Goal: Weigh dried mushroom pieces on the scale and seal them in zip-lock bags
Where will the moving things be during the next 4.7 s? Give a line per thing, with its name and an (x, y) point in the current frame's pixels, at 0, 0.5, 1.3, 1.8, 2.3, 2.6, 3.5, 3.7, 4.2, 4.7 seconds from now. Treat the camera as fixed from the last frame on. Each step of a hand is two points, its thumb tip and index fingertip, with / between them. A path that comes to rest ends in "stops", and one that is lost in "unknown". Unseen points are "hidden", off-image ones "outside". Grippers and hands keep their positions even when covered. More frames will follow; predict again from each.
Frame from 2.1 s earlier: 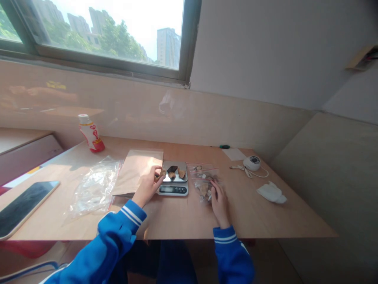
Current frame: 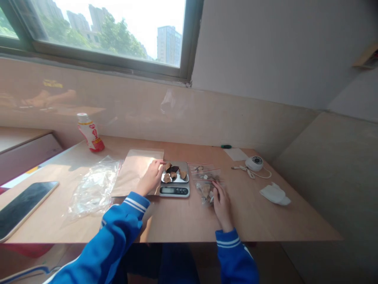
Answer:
dark dried mushroom piece: hidden hidden hidden hidden hidden hidden (144, 196) (161, 177) (182, 164) (179, 166)
left hand: (163, 166)/(166, 165) (138, 203)/(145, 197) (134, 196)/(137, 188) (139, 188)/(142, 188) (140, 190)/(142, 193) (139, 194)/(139, 197) (138, 201)/(142, 196) (157, 178)/(160, 177) (180, 162)/(181, 162) (131, 193)/(135, 194)

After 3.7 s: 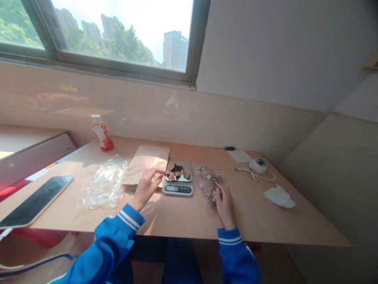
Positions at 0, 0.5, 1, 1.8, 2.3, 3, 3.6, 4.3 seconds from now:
dark dried mushroom piece: (166, 174) (186, 163) (183, 165) (183, 165) (183, 165) (183, 165) (183, 165) hidden
brown dried mushroom piece: hidden hidden hidden hidden hidden (142, 194) (176, 174) (179, 171)
left hand: (163, 175)/(165, 175) (184, 162)/(186, 161) (139, 189)/(142, 190) (144, 188)/(146, 188) (143, 190)/(143, 192) (139, 201)/(142, 196) (177, 177)/(176, 177) (182, 172)/(180, 169)

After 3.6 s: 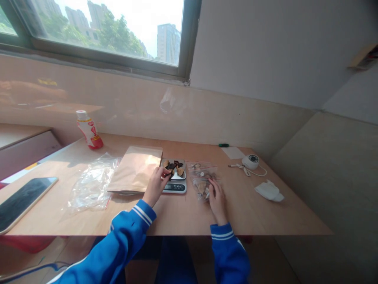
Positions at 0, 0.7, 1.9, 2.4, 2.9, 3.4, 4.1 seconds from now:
clear zip-lock bag with red seal: hidden hidden (90, 177) (152, 194) (156, 193) (171, 183) (158, 177)
zip-lock bag of dried mushrooms: (201, 189) (201, 189) (201, 189) (208, 194) stops
left hand: (169, 175)/(169, 175) (175, 171)/(173, 168) (82, 182)/(79, 182) (137, 209)/(140, 201) (158, 214)/(155, 196) (156, 188)/(157, 187) (147, 184)/(145, 177)
right hand: (212, 186)/(209, 179) (211, 186)/(208, 180) (212, 187)/(212, 179) (201, 195)/(196, 190) (167, 204)/(163, 199) (189, 189)/(185, 191) (178, 176)/(177, 171)

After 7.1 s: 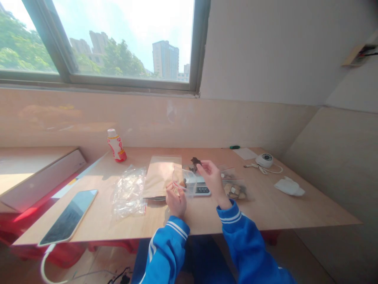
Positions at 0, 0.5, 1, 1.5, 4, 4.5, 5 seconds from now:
clear zip-lock bag with red seal: (184, 183) (184, 183) (182, 181) (182, 182) (182, 182) (184, 183) (193, 188)
bunch of dried mushroom pieces: (196, 163) (183, 181) (181, 182) (181, 181) (180, 180) (181, 181) (189, 190)
right hand: (198, 165)/(199, 164) (196, 167)/(190, 165) (188, 174)/(187, 168) (194, 173)/(190, 168) (192, 171)/(188, 168) (192, 182)/(190, 180) (204, 182)/(203, 182)

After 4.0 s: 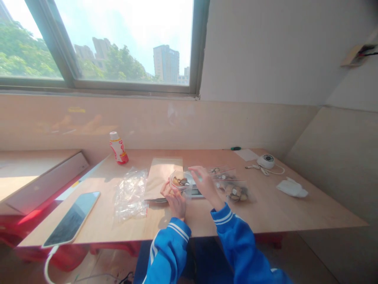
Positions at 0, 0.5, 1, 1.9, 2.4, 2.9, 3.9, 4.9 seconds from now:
clear zip-lock bag with red seal: (182, 184) (184, 185) (193, 190) (200, 200) stops
bunch of dried mushroom pieces: (181, 182) (181, 182) (190, 192) (199, 203) stops
right hand: (193, 172)/(188, 170) (192, 184)/(190, 182) (204, 183)/(204, 183) (213, 192)/(209, 191) (219, 189)/(215, 190) (218, 189)/(216, 190) (220, 189)/(217, 191) (217, 191)/(215, 190)

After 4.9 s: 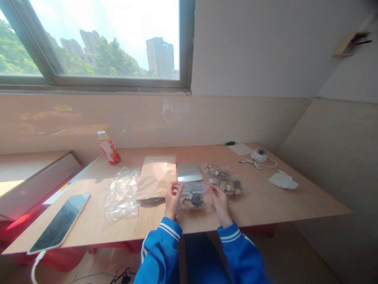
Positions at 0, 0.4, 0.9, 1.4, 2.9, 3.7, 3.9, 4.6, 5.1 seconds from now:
left hand: (182, 185)/(181, 185) (183, 186)/(183, 185) (183, 185)/(182, 186) (186, 188)/(186, 189) (187, 187)/(187, 187) (189, 189)/(188, 190) (189, 189)/(188, 190) (192, 191)/(191, 191) (192, 191)/(191, 190)
right hand: (209, 187)/(207, 186) (209, 187)/(207, 186) (212, 187)/(212, 187) (208, 188)/(208, 185) (209, 188)/(205, 188) (205, 190)/(204, 188) (205, 190)/(204, 188) (202, 192)/(200, 192) (201, 193)/(199, 191)

